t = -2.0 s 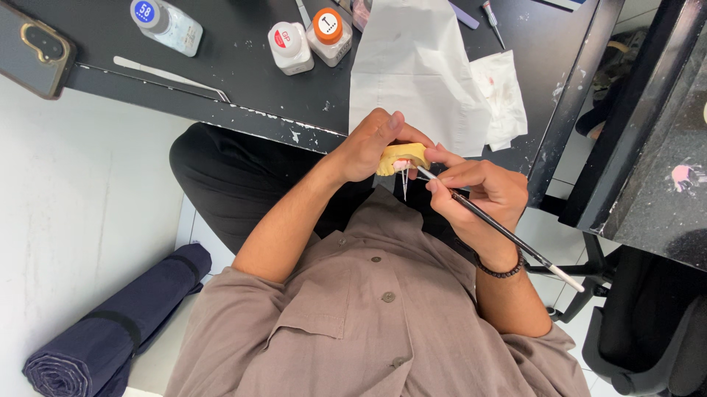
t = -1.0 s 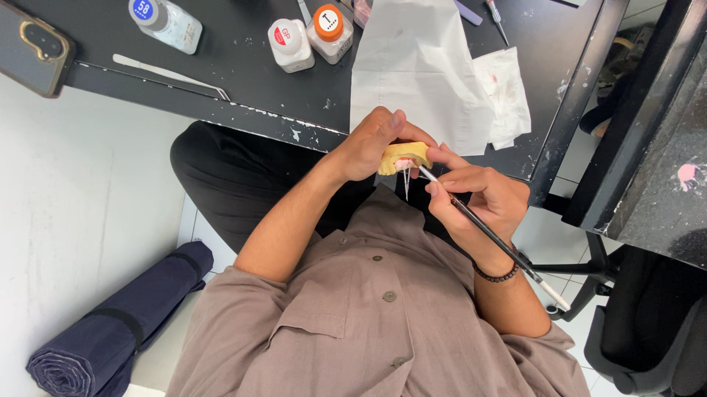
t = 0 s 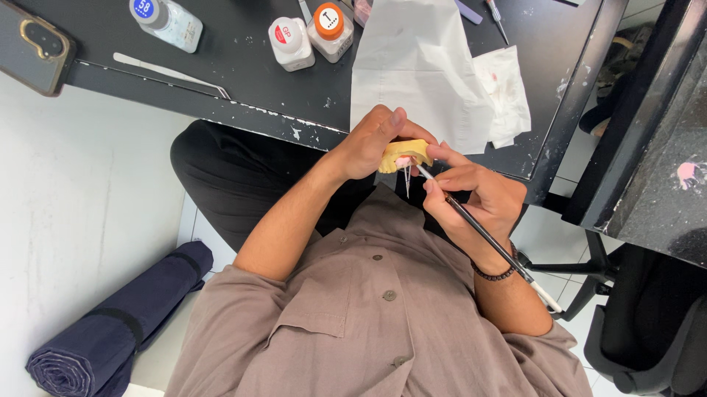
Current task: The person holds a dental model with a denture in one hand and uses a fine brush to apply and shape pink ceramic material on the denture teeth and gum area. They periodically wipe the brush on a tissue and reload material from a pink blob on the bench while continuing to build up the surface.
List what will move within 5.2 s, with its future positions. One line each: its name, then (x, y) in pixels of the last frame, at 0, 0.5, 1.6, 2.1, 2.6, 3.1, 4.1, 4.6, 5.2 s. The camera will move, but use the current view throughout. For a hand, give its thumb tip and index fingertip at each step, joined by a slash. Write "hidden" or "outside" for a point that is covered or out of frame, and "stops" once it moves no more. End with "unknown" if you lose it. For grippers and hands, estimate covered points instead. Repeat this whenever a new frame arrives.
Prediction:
fine black brush with white end: (487, 236) (485, 240) (480, 239) (483, 240) (489, 244) (487, 241) (479, 246) stops

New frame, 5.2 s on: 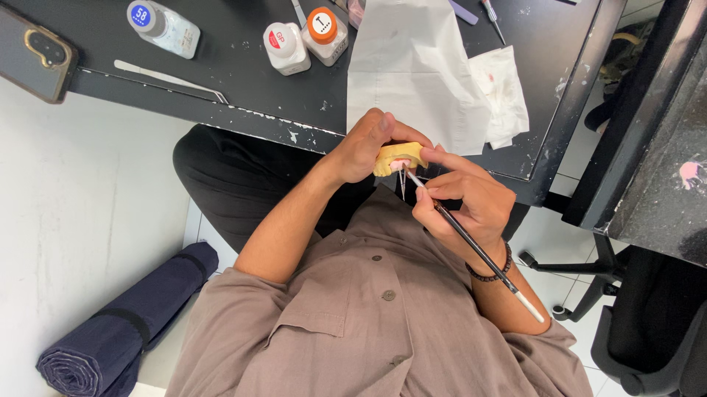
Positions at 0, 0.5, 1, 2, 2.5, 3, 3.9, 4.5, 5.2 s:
yellow dental model with denture: (399, 157) (399, 157) (399, 156) (384, 153) (377, 151) (376, 133) (375, 122) (411, 156) (409, 158)
fine black brush with white end: (473, 244) (478, 244) (475, 245) hidden hidden hidden (548, 157) (499, 230) (482, 247)
left hand: (389, 117)/(430, 153) (389, 116)/(430, 152) (388, 115)/(430, 152) (345, 100)/(420, 133) (331, 98)/(409, 131) (326, 76)/(411, 105) (332, 62)/(413, 89) (394, 107)/(434, 147) (388, 114)/(437, 151)

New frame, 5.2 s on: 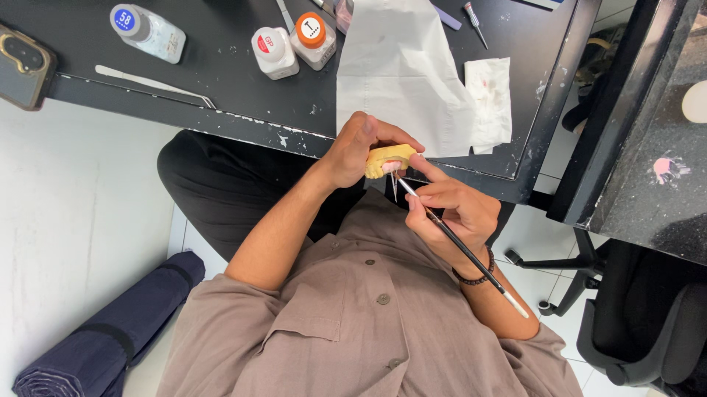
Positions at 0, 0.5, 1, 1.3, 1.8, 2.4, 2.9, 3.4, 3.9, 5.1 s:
fine black brush with white end: (461, 244) (457, 245) (455, 247) (448, 246) (442, 246) (451, 253) (446, 252) stops

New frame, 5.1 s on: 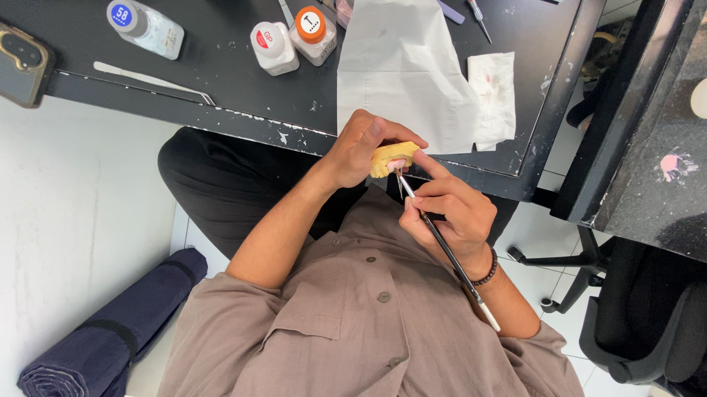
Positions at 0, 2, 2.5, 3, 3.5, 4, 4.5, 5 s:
yellow dental model with denture: (394, 158) (383, 162) (372, 159) (377, 155) (381, 153) stops
fine black brush with white end: (447, 249) hidden hidden hidden (506, 192) (509, 234) (455, 244) (445, 245)
left hand: (377, 120)/(420, 148) (349, 125)/(408, 147) (329, 119)/(396, 143) (335, 112)/(402, 140) (341, 110)/(408, 138) (364, 113)/(416, 143) (351, 106)/(419, 145) (350, 111)/(418, 146)

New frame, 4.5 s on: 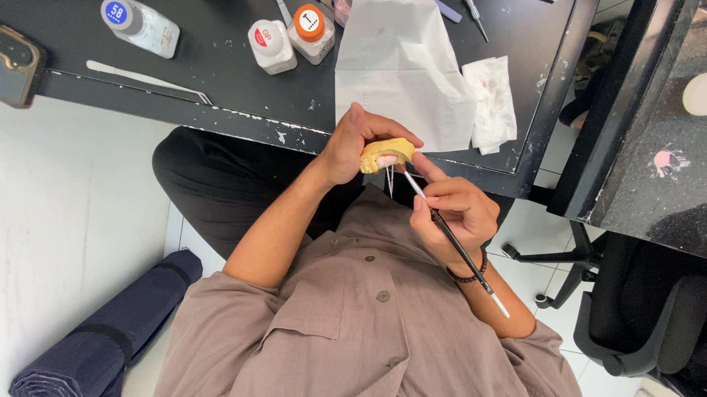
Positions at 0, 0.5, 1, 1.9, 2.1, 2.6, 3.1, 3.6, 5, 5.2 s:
fine black brush with white end: (455, 241) (445, 243) (437, 245) (435, 246) (448, 238) (444, 247) (443, 248) (440, 248) (443, 244) (440, 243)
left hand: (351, 106)/(417, 145) (350, 112)/(416, 146) (354, 115)/(416, 146) (354, 115)/(415, 146) (356, 116)/(416, 146) (358, 115)/(416, 145) (359, 117)/(415, 147) (360, 119)/(415, 146) (354, 116)/(415, 146) (351, 114)/(414, 146)
right hand: (414, 194)/(432, 197) (407, 196)/(424, 199) (401, 197)/(420, 201) (400, 198)/(418, 202) (410, 194)/(420, 188) (402, 196)/(419, 201) (401, 195)/(417, 202) (401, 195)/(417, 202) (406, 190)/(422, 193) (404, 191)/(419, 194)

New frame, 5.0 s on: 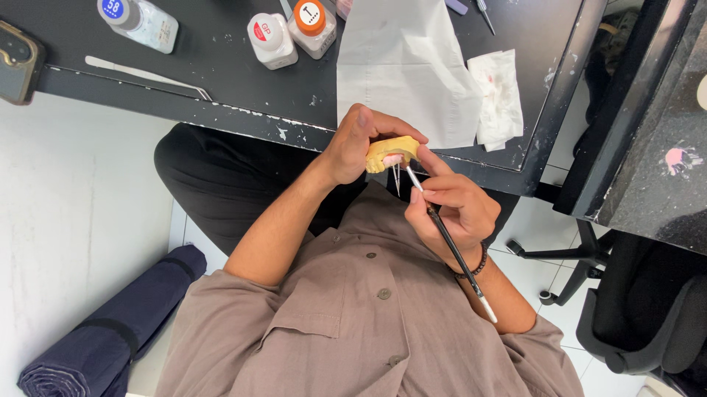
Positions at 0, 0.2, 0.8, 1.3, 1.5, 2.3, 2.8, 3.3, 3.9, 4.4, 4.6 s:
yellow dental model with denture: (392, 152) (391, 152) (390, 153) (390, 154) (390, 153) (394, 153) (392, 132) (392, 116) (377, 127) stops
fine black brush with white end: (450, 241) (447, 240) (455, 242) (456, 246) (454, 247) (457, 246) (515, 208) (594, 174) outside (705, 206) (703, 201)
left hand: (360, 112)/(422, 142) (358, 109)/(421, 142) (362, 103)/(422, 143) (364, 107)/(421, 145) (363, 107)/(422, 145) (370, 115)/(424, 143) (351, 88)/(424, 107) (410, 152)/(409, 70) (396, 157)/(398, 81) stops
right hand: (412, 186)/(429, 190) (410, 188)/(425, 191) (414, 187)/(431, 189) (416, 190)/(434, 193) (415, 192)/(431, 194) (417, 188)/(434, 192) (492, 155)/(509, 160) (576, 133)/(589, 128) outside outside/(696, 209) outside/(695, 204)

